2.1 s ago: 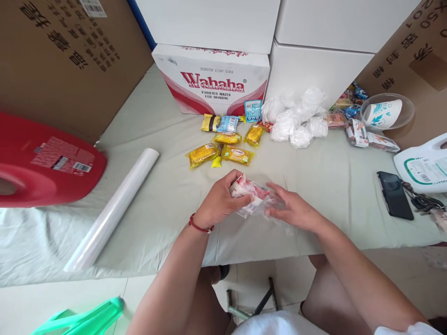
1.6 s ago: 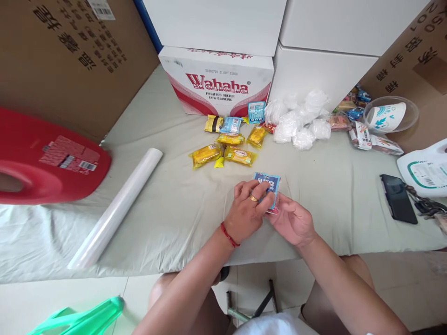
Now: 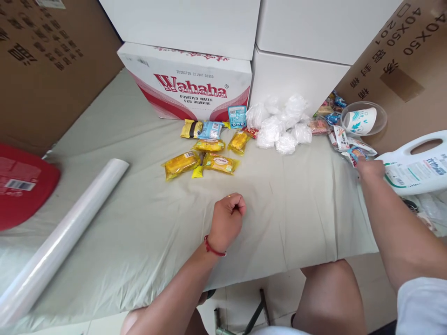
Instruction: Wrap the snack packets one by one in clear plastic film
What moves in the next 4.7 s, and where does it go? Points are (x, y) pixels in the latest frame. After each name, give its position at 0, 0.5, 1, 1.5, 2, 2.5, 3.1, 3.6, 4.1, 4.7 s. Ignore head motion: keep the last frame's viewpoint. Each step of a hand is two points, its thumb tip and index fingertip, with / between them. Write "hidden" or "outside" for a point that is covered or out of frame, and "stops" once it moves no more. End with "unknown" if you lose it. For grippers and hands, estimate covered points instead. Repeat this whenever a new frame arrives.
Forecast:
sheet of clear plastic film: hidden hidden hidden (268, 199) (260, 193) (260, 197) (254, 187) (256, 187) (263, 186) (254, 186)
left hand: (239, 216)/(242, 217) (240, 218)/(245, 222) (238, 210)/(242, 212) (265, 208)/(261, 202) (253, 196)/(250, 197) (256, 189)/(256, 201) (256, 193)/(255, 193) (252, 186)/(251, 193) (252, 188)/(251, 193) (243, 182)/(237, 189)
right hand: (360, 149)/(364, 146) (280, 128)/(277, 125) (286, 130)/(287, 131) (267, 188)/(266, 187) (275, 177)/(268, 178) (265, 186)/(267, 184) (257, 192)/(257, 188) (262, 187)/(262, 186) (268, 181)/(271, 185) (271, 182)/(273, 184)

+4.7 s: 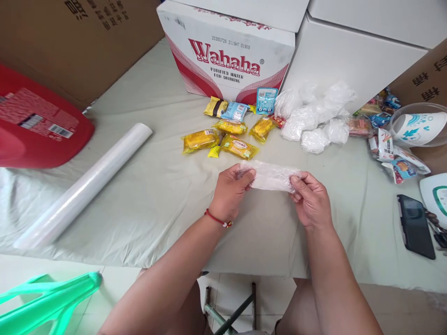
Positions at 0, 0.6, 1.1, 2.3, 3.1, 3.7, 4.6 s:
sheet of clear plastic film: (271, 177) (274, 207) (275, 177) (267, 179) (268, 167) (278, 177) (277, 184)
left hand: (260, 170)/(252, 177) (260, 195)/(272, 189) (283, 189)/(274, 187) (244, 154)/(238, 166) (274, 186)/(270, 175) (271, 183)/(269, 190) (254, 169)/(255, 181)
right hand: (293, 177)/(293, 180) (276, 191)/(270, 194) (275, 185)/(276, 185) (289, 180)/(287, 180) (271, 186)/(273, 184) (284, 180)/(285, 172) (299, 173)/(298, 177)

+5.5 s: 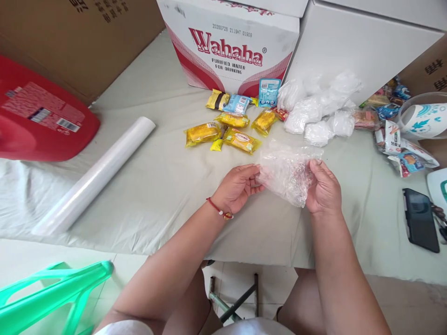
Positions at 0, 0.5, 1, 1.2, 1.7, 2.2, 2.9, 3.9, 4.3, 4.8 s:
sheet of clear plastic film: (286, 172) (271, 162) (281, 165) (280, 160) (278, 169) (291, 182) (279, 187) (269, 198) (262, 211) (250, 208)
left hand: (264, 165)/(263, 171) (266, 157)/(263, 176) (266, 169)/(248, 179) (244, 160)/(226, 170) (250, 188)/(234, 159) (258, 176)/(263, 182) (237, 161)/(233, 158) (228, 171)/(232, 159) (255, 193)/(262, 201) (238, 180)/(236, 164)
right hand: (312, 160)/(311, 165) (278, 173)/(275, 170) (311, 162)/(310, 166) (314, 168)/(315, 171) (316, 174)/(324, 168) (271, 184)/(274, 162) (257, 235)/(244, 231) (242, 248)/(233, 225) (235, 266)/(224, 249) (272, 329)/(249, 289)

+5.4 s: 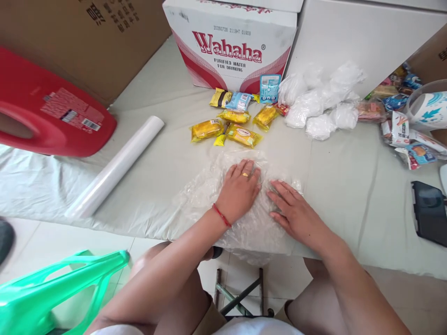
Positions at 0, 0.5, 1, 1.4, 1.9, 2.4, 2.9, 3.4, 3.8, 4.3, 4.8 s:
sheet of clear plastic film: (251, 207) (269, 213) (262, 200) (264, 197) (263, 202) (261, 202) (255, 199) (252, 199) (253, 200) stops
yellow cake packet with red and white label: (243, 136) (243, 136) (243, 136) (243, 136) (243, 136) (243, 136) (243, 136) (269, 122) (240, 135) stops
yellow snack packet with black stripe: (221, 98) (221, 98) (221, 98) (221, 98) (221, 98) (221, 98) (221, 98) (221, 98) (221, 98) (215, 95) (225, 118)
left hand: (258, 185)/(259, 172) (265, 191)/(262, 174) (240, 171)/(233, 154) (239, 169)/(239, 157) (250, 177)/(244, 158) (241, 168)/(238, 152) stops
right hand: (273, 211)/(265, 193) (295, 198)/(287, 178) (284, 176)/(286, 160) (255, 200)/(250, 184) (243, 220)/(234, 211) (303, 163)/(304, 154) (251, 141)/(253, 132) (273, 122)/(277, 123) (263, 101)/(265, 116) (204, 99)/(220, 95) unknown

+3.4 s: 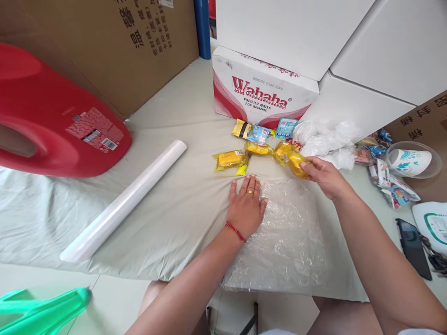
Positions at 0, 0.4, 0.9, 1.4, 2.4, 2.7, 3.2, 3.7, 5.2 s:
yellow cake packet with red and white label: (296, 163) (269, 170) stops
yellow snack packet with black stripe: (242, 129) (242, 129) (238, 126) (249, 150) (278, 215) (269, 218) (273, 216) (273, 216) hidden
light blue snack packet: (259, 135) (259, 135) (259, 135) (259, 135) (259, 135) (259, 135) (259, 135) (258, 123) (274, 219)
right hand: (300, 164)/(298, 162) (289, 143)/(288, 154) (229, 129)/(242, 126) unknown

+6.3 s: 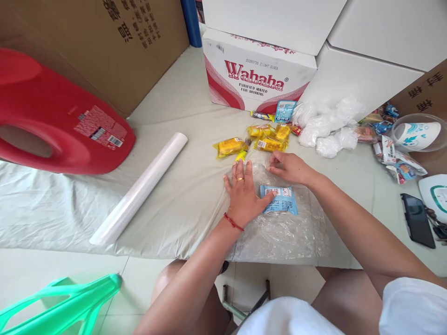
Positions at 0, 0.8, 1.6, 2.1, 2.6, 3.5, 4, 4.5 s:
sheet of clear plastic film: (281, 218) (278, 225) (289, 215) (281, 213) (290, 211) (297, 201) (292, 197) (268, 200)
light blue snack packet: (279, 199) (277, 202) (272, 202) (272, 204) (283, 204) (286, 206) (272, 205) (266, 200)
left hand: (273, 192)/(250, 161) (268, 193)/(249, 161) (257, 188)/(256, 190) (260, 187)/(270, 188) (278, 206)/(289, 213) (284, 196)/(283, 221) (273, 222)/(265, 226) (233, 185)/(228, 192)
right hand: (269, 170)/(269, 165) (277, 217)/(268, 200) (283, 210)/(268, 212) (278, 211)/(274, 213) (290, 216)/(275, 216) (307, 227)/(292, 225) (274, 193)/(266, 191) (274, 188)/(269, 187)

